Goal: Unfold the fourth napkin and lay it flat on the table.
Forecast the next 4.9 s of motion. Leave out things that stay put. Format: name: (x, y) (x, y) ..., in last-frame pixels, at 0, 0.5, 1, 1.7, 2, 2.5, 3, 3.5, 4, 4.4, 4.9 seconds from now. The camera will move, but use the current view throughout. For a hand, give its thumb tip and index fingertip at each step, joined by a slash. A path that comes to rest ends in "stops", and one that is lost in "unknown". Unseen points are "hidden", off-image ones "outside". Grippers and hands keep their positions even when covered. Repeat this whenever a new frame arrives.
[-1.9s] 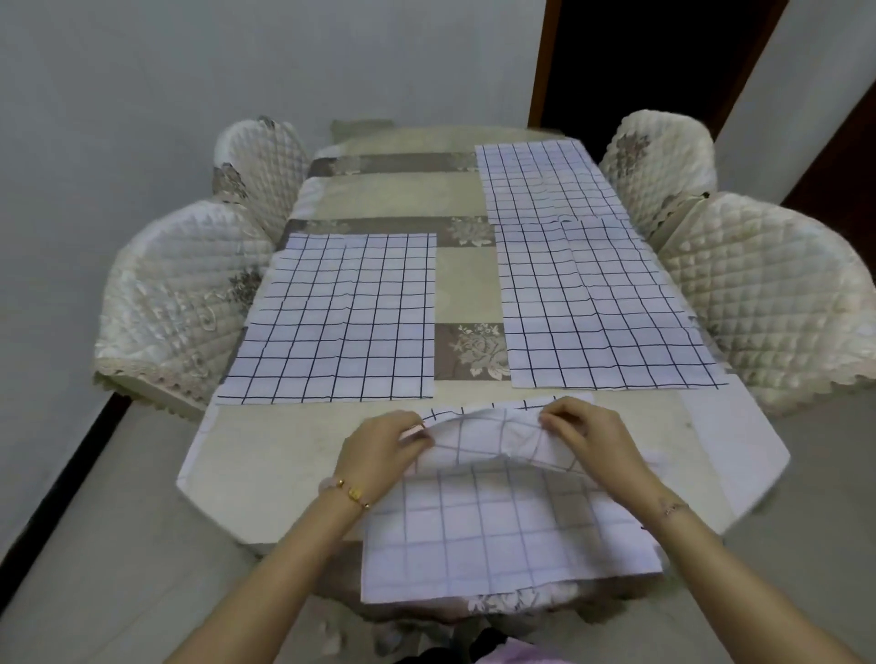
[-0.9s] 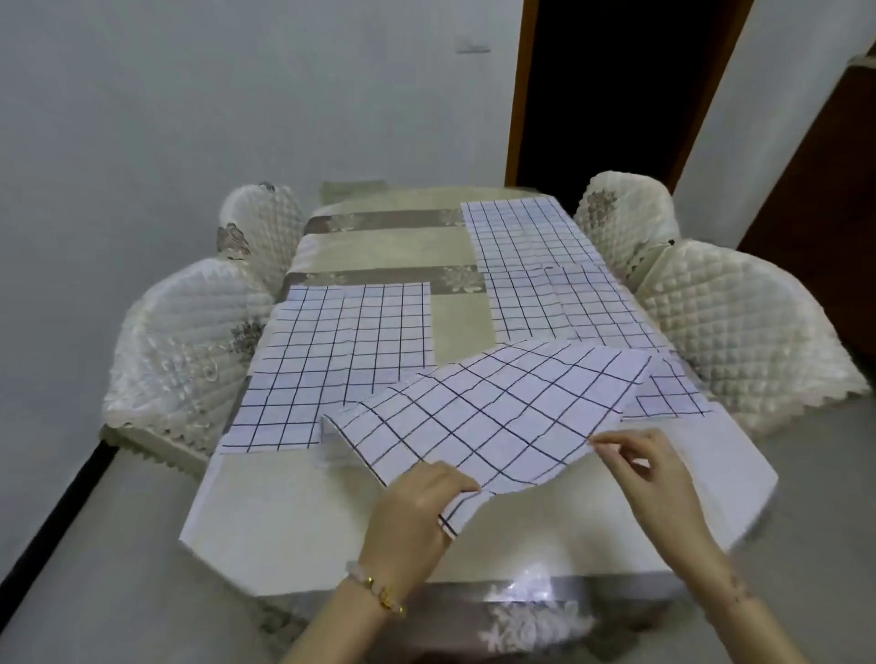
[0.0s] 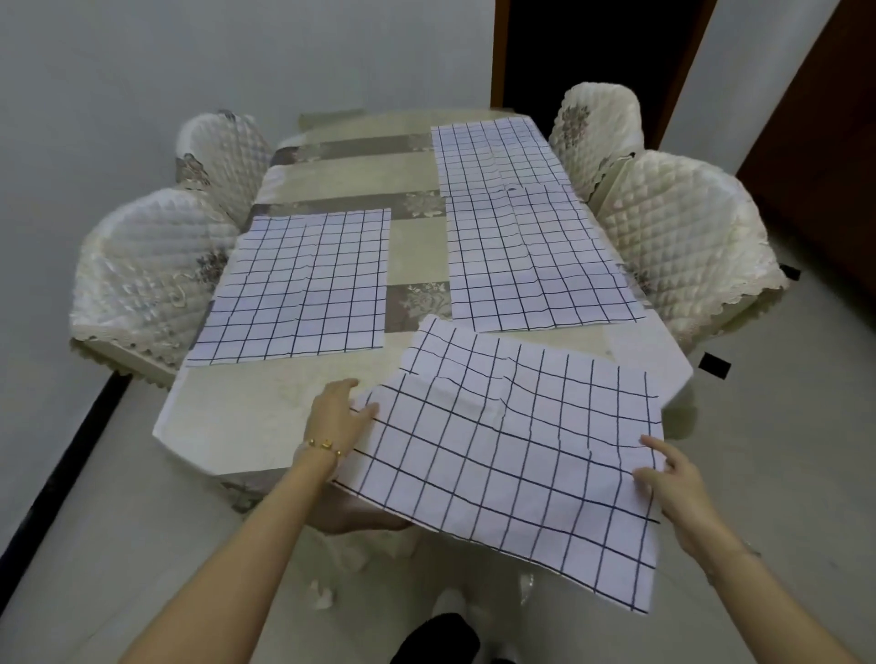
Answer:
white grid-pattern napkin: (504, 449) (532, 437) (510, 429) (466, 487) (324, 591) outside outside outside outside (94, 146) (218, 71)
left hand: (374, 403)/(356, 384) (401, 409)/(385, 399) (359, 388)/(353, 392) (307, 521)/(287, 501) (69, 646)/(59, 608) outside outside outside outside (45, 118)/(43, 112) (201, 26)/(199, 20)
right hand: (640, 474)/(639, 439) (678, 448)/(686, 424) (658, 413)/(678, 389) (583, 424)/(585, 383) (455, 451)/(456, 404) (75, 548)/(88, 498) outside (5, 293)/(26, 276) (86, 198)/(108, 188) (154, 112)/(152, 96) (259, 48)/(266, 35)

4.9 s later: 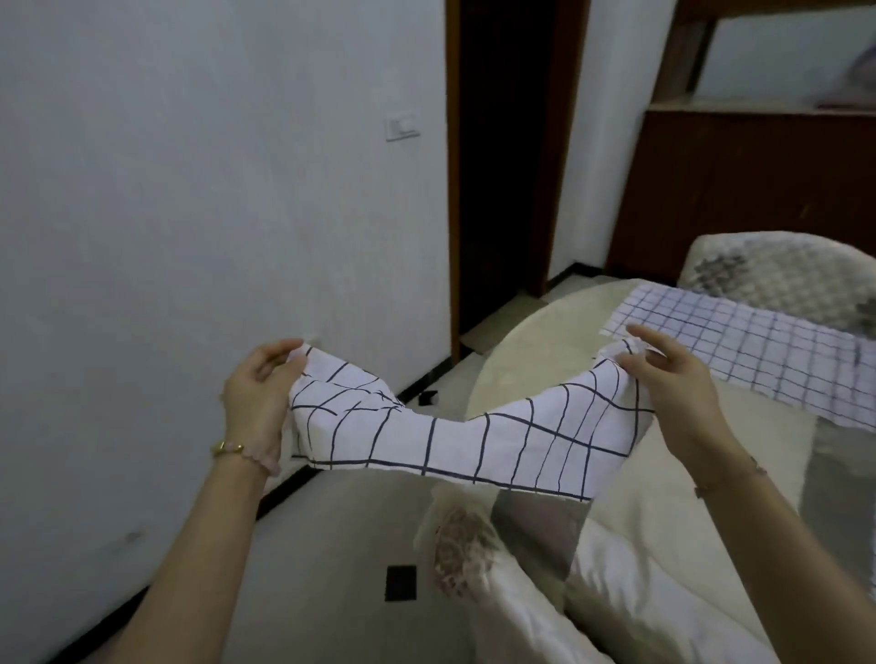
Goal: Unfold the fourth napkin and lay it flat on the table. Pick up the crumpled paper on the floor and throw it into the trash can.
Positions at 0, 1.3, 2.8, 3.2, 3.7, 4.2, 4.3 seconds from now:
white grid-pattern napkin: (463, 444) (632, 507) (645, 505) stops
left hand: (308, 355)/(306, 344) (515, 420)/(520, 403) (603, 424)/(602, 411) (569, 402)/(573, 382) (558, 387)/(560, 370) (405, 429)/(415, 429) (357, 475)/(367, 478)
right hand: (619, 355)/(624, 323) (824, 572)/(844, 577) (694, 482)/(713, 464) (741, 481)/(763, 467) (780, 482)/(784, 484) (574, 433)/(560, 438) (491, 426)/(480, 432)

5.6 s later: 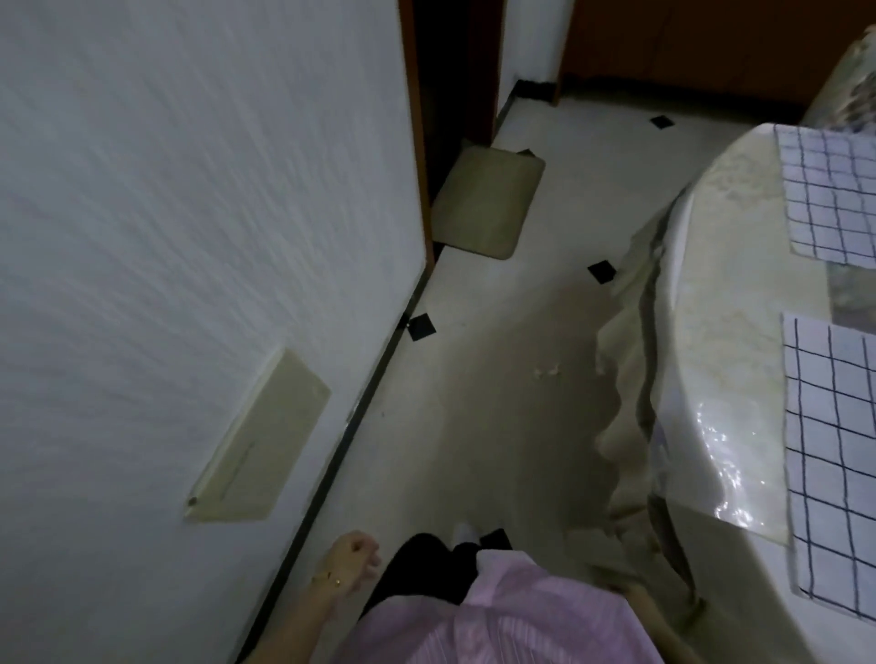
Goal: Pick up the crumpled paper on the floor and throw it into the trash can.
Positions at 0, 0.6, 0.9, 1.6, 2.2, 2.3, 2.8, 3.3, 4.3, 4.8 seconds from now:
small twisted white paper scrap: (554, 370) (554, 370) (554, 370) (553, 367) (559, 373) (562, 376) (560, 360) (589, 257) outside outside
small crumpled white paper scrap: (538, 372) (538, 372) (538, 372) (538, 372) (538, 372) (538, 372) (507, 314) (521, 185) outside outside

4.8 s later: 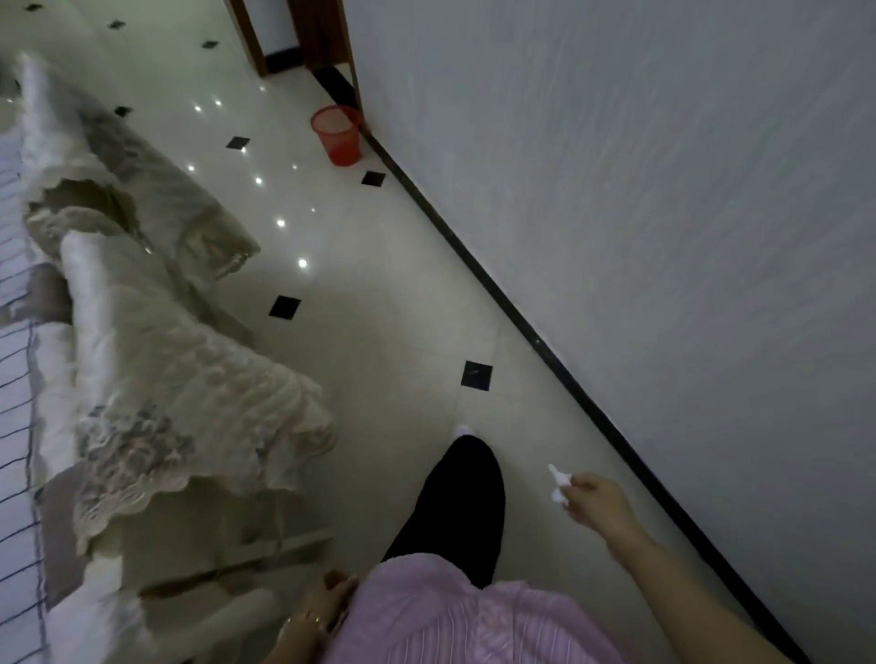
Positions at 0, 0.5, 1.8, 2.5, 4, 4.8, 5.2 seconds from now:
small twisted white paper scrap: (560, 483) (552, 272) (348, 9) (323, 24) hidden hidden hidden
small crumpled white paper scrap: (352, 438) (387, 276) hidden (303, 44) hidden hidden hidden
right hand: (558, 496)/(556, 502) (553, 305)/(561, 318) (365, 51)/(364, 47) (335, 52)/(333, 52) (265, 20)/(270, 25) (157, 155)/(160, 159) (187, 238)/(178, 245)

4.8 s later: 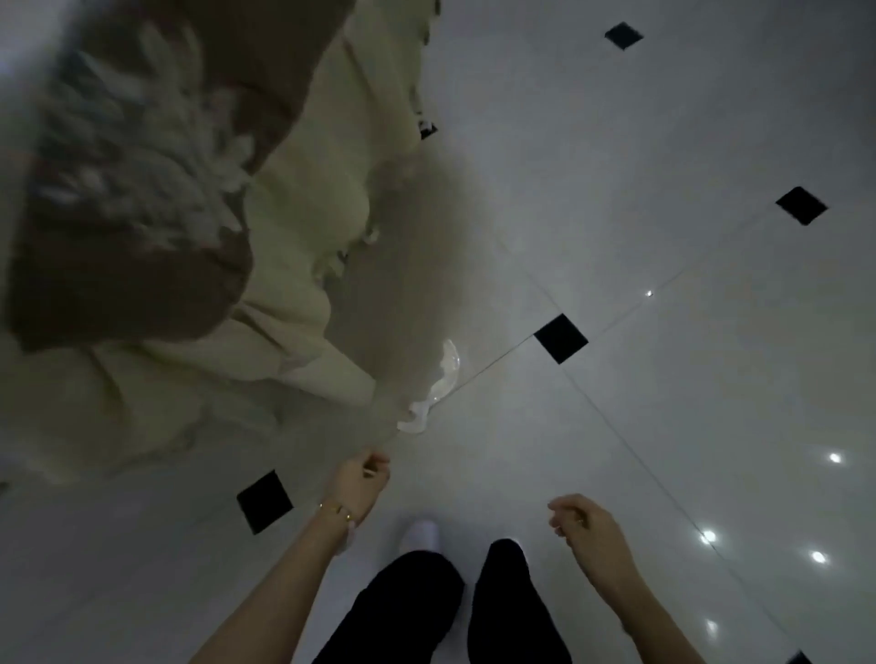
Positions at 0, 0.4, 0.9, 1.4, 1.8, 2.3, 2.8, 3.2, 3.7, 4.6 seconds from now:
larger crumpled white paper: (415, 418) (424, 413) (414, 419) (419, 406) (499, 388) (601, 234) outside outside (461, 268) (428, 315)
left hand: (384, 474)/(391, 470) (423, 442)/(427, 409) (415, 420)/(420, 423) (425, 402)/(428, 408) (536, 372)/(520, 399) (684, 177)/(649, 236) outside outside (451, 257)/(465, 258) (421, 307)/(427, 306)
right hand: (561, 515)/(546, 515) (513, 433)/(512, 412) (517, 448)/(512, 431) (546, 440)/(541, 433) (750, 558)/(721, 557) outside outside/(801, 14) outside (476, 177)/(475, 188) (382, 242)/(370, 244)

